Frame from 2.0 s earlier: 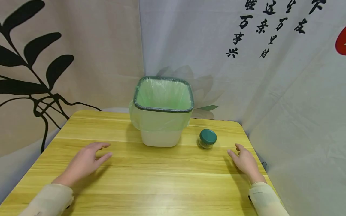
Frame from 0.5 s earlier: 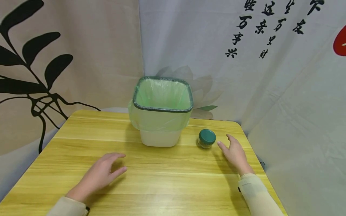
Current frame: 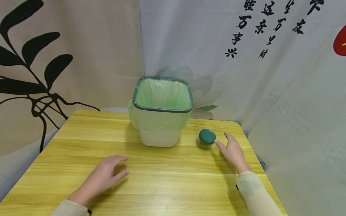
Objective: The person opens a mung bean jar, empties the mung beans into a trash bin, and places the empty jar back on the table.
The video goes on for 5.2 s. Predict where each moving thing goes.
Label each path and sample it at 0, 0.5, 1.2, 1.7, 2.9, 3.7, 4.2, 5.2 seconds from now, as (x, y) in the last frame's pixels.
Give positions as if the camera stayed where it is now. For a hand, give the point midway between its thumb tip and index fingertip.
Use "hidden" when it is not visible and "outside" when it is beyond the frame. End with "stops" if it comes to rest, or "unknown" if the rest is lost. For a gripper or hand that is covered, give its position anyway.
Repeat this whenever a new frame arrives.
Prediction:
left hand: (126, 164) (127, 166) (129, 167) (130, 168) (134, 171) (137, 172) (140, 174) (143, 175)
right hand: (217, 136) (216, 136) (214, 136) (212, 136) (204, 134) (199, 132) stops

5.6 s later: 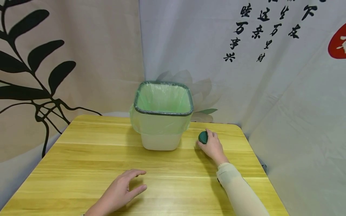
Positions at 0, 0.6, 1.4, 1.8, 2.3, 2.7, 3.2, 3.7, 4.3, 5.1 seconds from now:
clear jar of mung beans: (203, 144) (205, 144) (203, 143) (202, 142) (201, 141) (199, 141) (196, 142) (193, 144) (189, 146) (183, 148)
green jar lid: (205, 137) (207, 137) (208, 136) (207, 137) (207, 137) (205, 137) (204, 139) (202, 141) (197, 143) (193, 145)
left hand: (144, 179) (144, 179) (145, 172) (146, 168) (148, 168) (148, 168) (149, 167) (148, 165) (151, 163) (156, 162)
right hand: (199, 134) (201, 134) (202, 133) (201, 133) (201, 132) (200, 132) (198, 134) (195, 135) (190, 138) (185, 139)

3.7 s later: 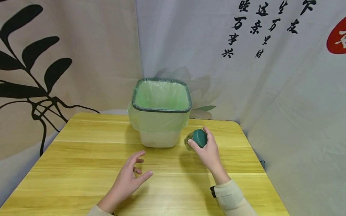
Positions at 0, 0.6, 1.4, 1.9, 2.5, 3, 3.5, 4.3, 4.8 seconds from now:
clear jar of mung beans: (192, 141) (187, 143) (182, 145) (178, 147) (174, 150) (171, 152) (167, 155) (166, 159) (165, 159)
green jar lid: (200, 138) (196, 140) (191, 142) (188, 144) (185, 146) (182, 148) (178, 151) (175, 155) (173, 157)
left hand: (147, 162) (149, 160) (154, 160) (158, 158) (162, 156) (165, 156) stops
right hand: (194, 133) (189, 135) (183, 136) (181, 139) (177, 140) (174, 142) (170, 145) (167, 150) (165, 151)

